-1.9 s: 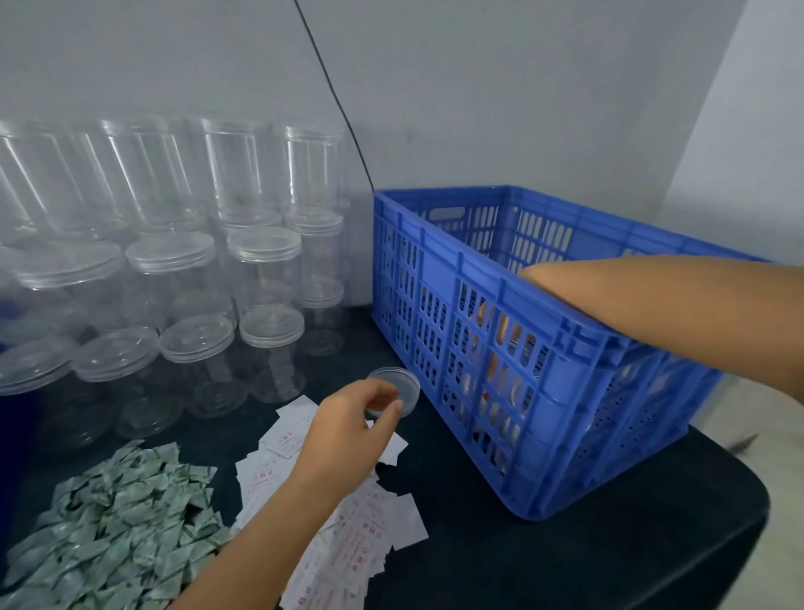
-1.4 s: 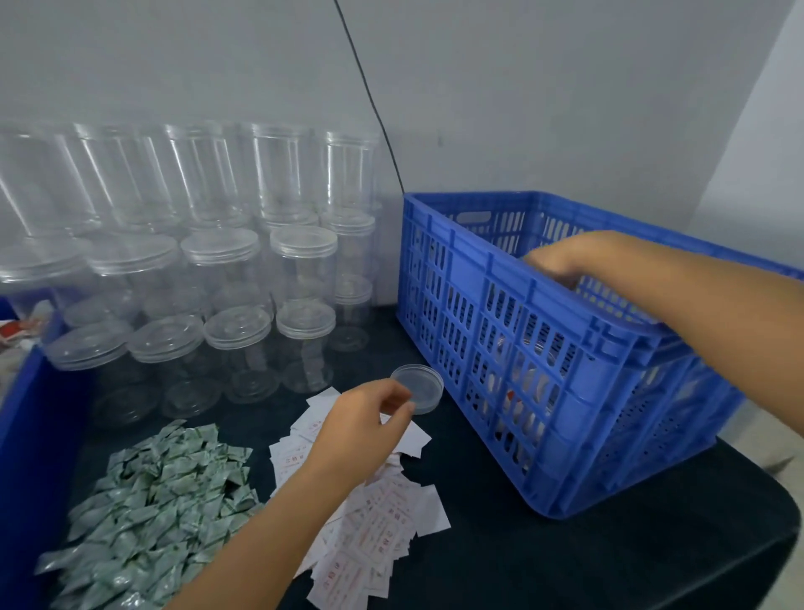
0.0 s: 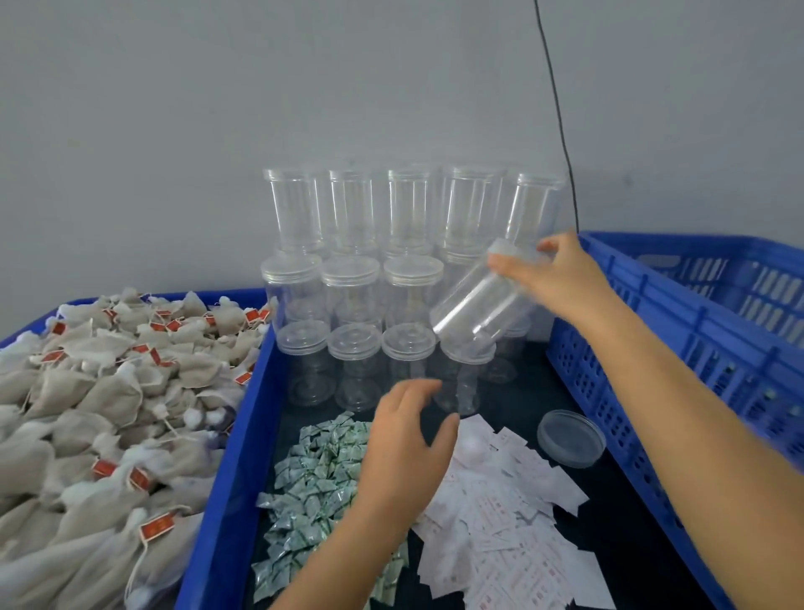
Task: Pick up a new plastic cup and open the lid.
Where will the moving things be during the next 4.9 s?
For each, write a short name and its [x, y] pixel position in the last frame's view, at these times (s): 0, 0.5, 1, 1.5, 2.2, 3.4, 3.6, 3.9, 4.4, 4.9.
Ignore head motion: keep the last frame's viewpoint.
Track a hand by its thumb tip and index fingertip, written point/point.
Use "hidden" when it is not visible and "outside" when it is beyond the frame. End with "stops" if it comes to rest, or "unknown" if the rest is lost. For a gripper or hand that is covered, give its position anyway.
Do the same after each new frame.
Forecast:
clear plastic jar: [484, 302] [421, 487] [424, 494] [395, 475] [417, 518] [417, 517] [415, 516] [401, 491] [408, 483] [419, 475]
clear plastic screw lid: [520, 258] [487, 512] [470, 479] [462, 493] [467, 516] [466, 513] [465, 506] [472, 510] [486, 481] [576, 422]
left hand: [456, 410]/[443, 375] [446, 506]/[464, 472] [461, 548]/[434, 429] [413, 484]/[432, 466] [447, 573]/[434, 464] [448, 572]/[432, 460] [452, 569]/[434, 454] [416, 502]/[440, 474] [430, 539]/[402, 442] [449, 523]/[389, 426]
right hand: [485, 251]/[529, 241] [468, 449]/[435, 507] [440, 499]/[439, 428] [480, 434]/[442, 525] [480, 562]/[424, 488] [477, 568]/[429, 480] [477, 585]/[427, 454] [480, 436]/[438, 512] [468, 528]/[468, 427] [546, 426]/[598, 416]

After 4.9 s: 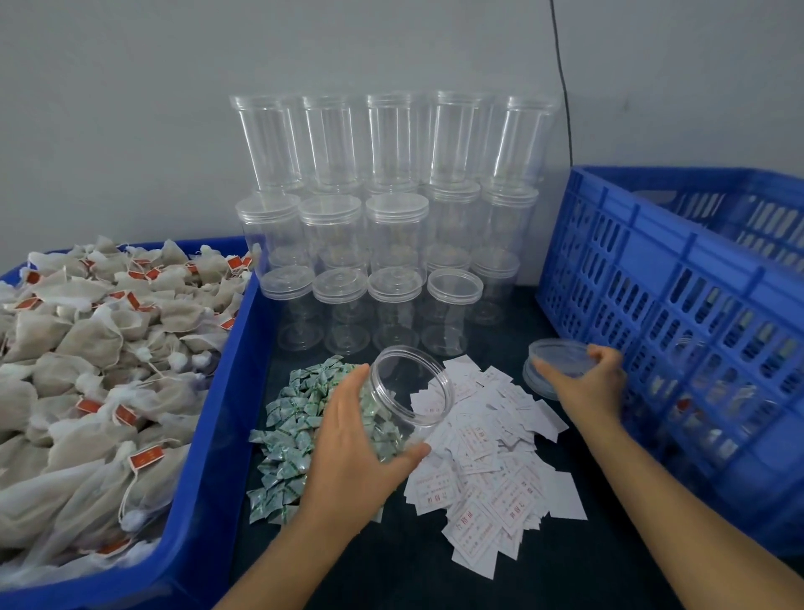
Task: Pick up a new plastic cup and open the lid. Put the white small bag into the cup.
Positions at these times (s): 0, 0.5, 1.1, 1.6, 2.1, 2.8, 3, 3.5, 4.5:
clear plastic jar: [402, 405] [398, 412] [367, 412] [302, 464] [296, 469] [301, 466] [300, 471] [312, 475] [304, 464]
white tea bag with red tag: hidden hidden hidden hidden hidden [271, 358] [296, 408] [322, 456] [305, 494]
left hand: [432, 448]/[372, 360] [431, 459]/[369, 371] [372, 458]/[328, 351] [190, 393]/[183, 383] [168, 379]/[176, 375] [258, 340]/[265, 336] [300, 383]/[304, 383] [319, 423]/[327, 428] [226, 346]/[227, 347]
right hand: [531, 363]/[582, 352] [529, 369]/[588, 344] [344, 476]/[370, 361] [278, 516]/[313, 392] [271, 517]/[304, 397] [275, 516]/[309, 396] [275, 513]/[302, 400] [283, 506]/[289, 416] [274, 519]/[312, 395]

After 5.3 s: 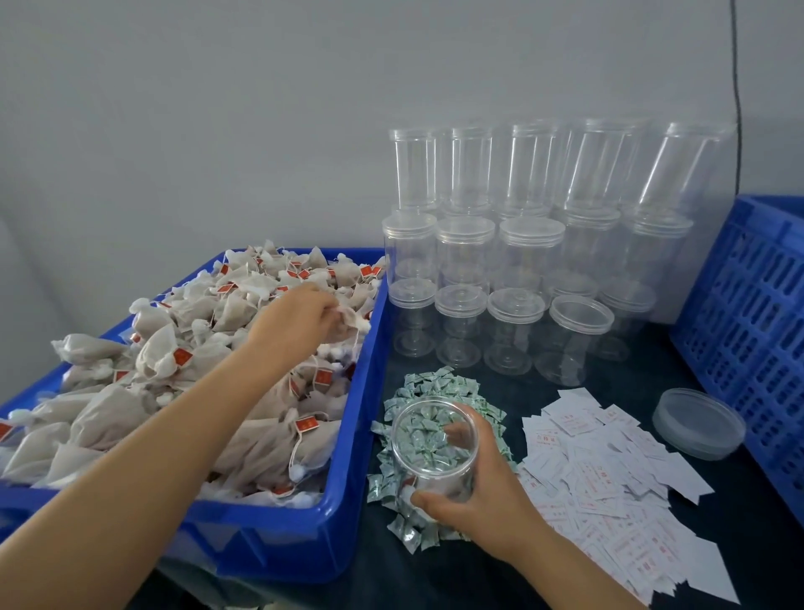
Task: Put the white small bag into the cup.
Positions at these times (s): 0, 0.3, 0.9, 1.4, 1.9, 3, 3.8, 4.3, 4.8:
white tea bag with red tag: [342, 325] [360, 328] [449, 429] [439, 471] [436, 470] [436, 468] [436, 471] hidden hidden
white tea bag with red tag: hidden hidden hidden hidden hidden hidden [389, 344] [436, 425] [451, 445]
left hand: [334, 304]/[331, 316] [350, 306]/[347, 323] [441, 403]/[444, 411] [443, 406]/[450, 408] [405, 364]/[411, 368] [351, 333]/[351, 309] [401, 339]/[403, 326] [444, 423]/[449, 405] [445, 423]/[456, 413]

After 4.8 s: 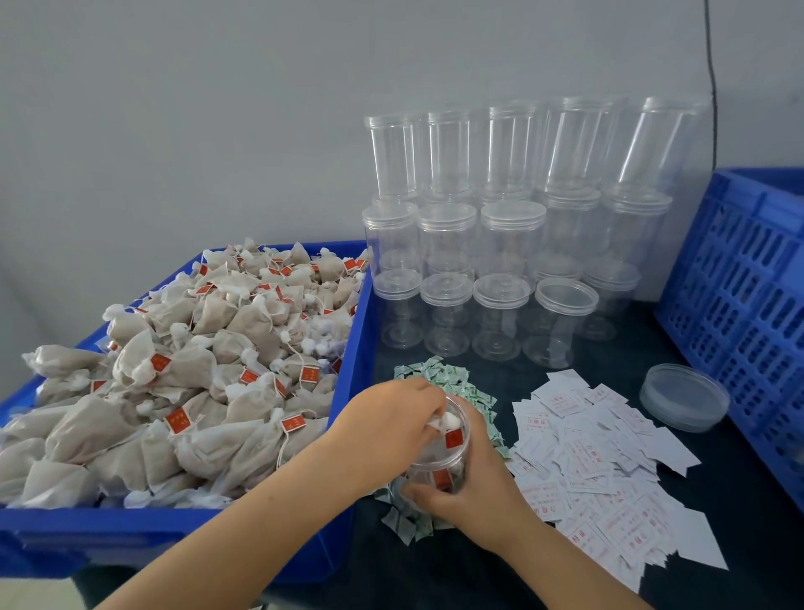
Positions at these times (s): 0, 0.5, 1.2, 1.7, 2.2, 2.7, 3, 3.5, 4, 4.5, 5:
white tea bag with red tag: [440, 435] [434, 452] [429, 451] [428, 450] [429, 451] [429, 451] [431, 451] hidden hidden hidden hidden
white tea bag with red tag: hidden hidden hidden hidden [308, 291] [358, 301] [406, 347] [444, 433] [432, 451] [427, 448] [425, 450]
left hand: [433, 413]/[443, 403] [429, 396]/[433, 398] [279, 318]/[293, 284] [281, 321]/[288, 301] [309, 280]/[309, 280] [346, 281]/[349, 287] [395, 328]/[400, 333] [434, 407]/[435, 415] [427, 403]/[435, 404] [339, 359]/[351, 315] [331, 370]/[338, 355]

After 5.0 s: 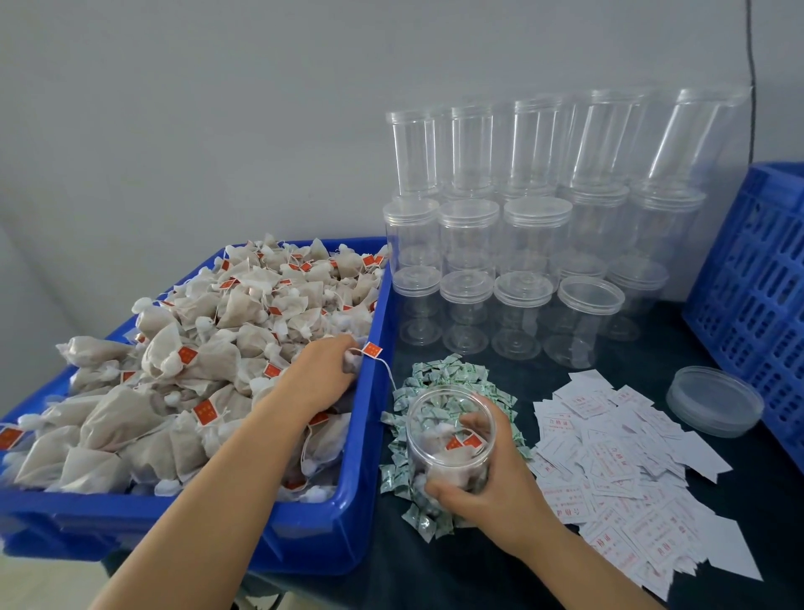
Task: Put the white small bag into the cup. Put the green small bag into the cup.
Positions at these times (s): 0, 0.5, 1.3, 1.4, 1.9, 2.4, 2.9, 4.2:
clear plastic jar: [450, 449] [451, 450] [453, 456] [454, 456] [456, 455] [457, 454] [453, 456] [537, 470]
white tea bag with red tag: [348, 361] [340, 337] [447, 394] [450, 400] [452, 426] [454, 434] [453, 434] [536, 451]
left hand: [353, 365]/[359, 350] [343, 329]/[349, 326] [461, 381]/[468, 381] [460, 386]/[467, 388] [451, 397]/[454, 393] [452, 397]/[455, 387] [439, 363]/[444, 366] [496, 344]/[493, 343]
right hand: [427, 489]/[463, 394] [424, 489]/[464, 393] [425, 481]/[455, 395] [424, 479]/[454, 393] [425, 481]/[454, 399] [421, 485]/[461, 391] [427, 496]/[460, 395] [505, 509]/[546, 420]

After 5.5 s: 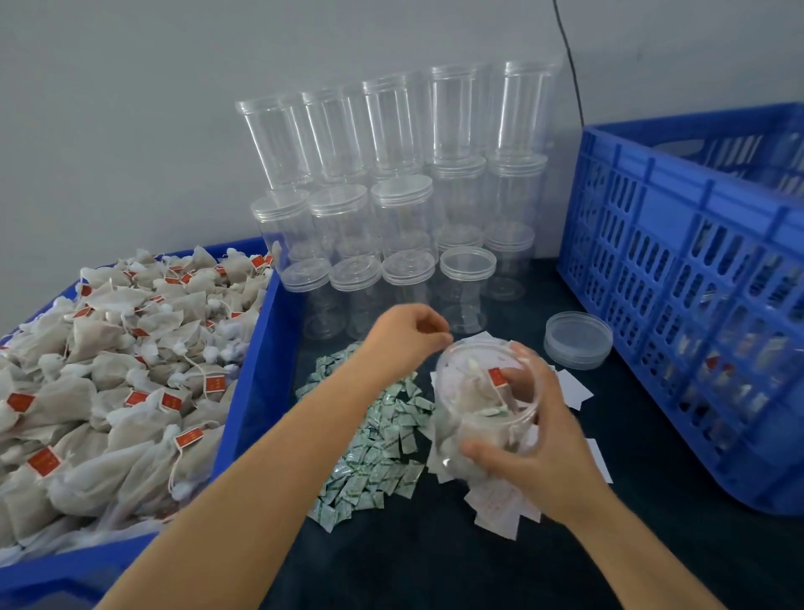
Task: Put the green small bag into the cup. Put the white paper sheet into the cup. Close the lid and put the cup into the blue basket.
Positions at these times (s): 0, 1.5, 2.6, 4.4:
clear plastic jar: [482, 410] [602, 420] [595, 419] hidden
clear plastic screw lid: [579, 335] [579, 335] [597, 388] hidden
white paper slip with red print: hidden [602, 367] [593, 389] hidden
left hand: [452, 337]/[450, 334] [589, 342]/[594, 354] [635, 470]/[574, 356] [591, 366]/[547, 300]
right hand: [460, 456]/[507, 346] [569, 440]/[625, 361] [586, 425]/[609, 348] unknown

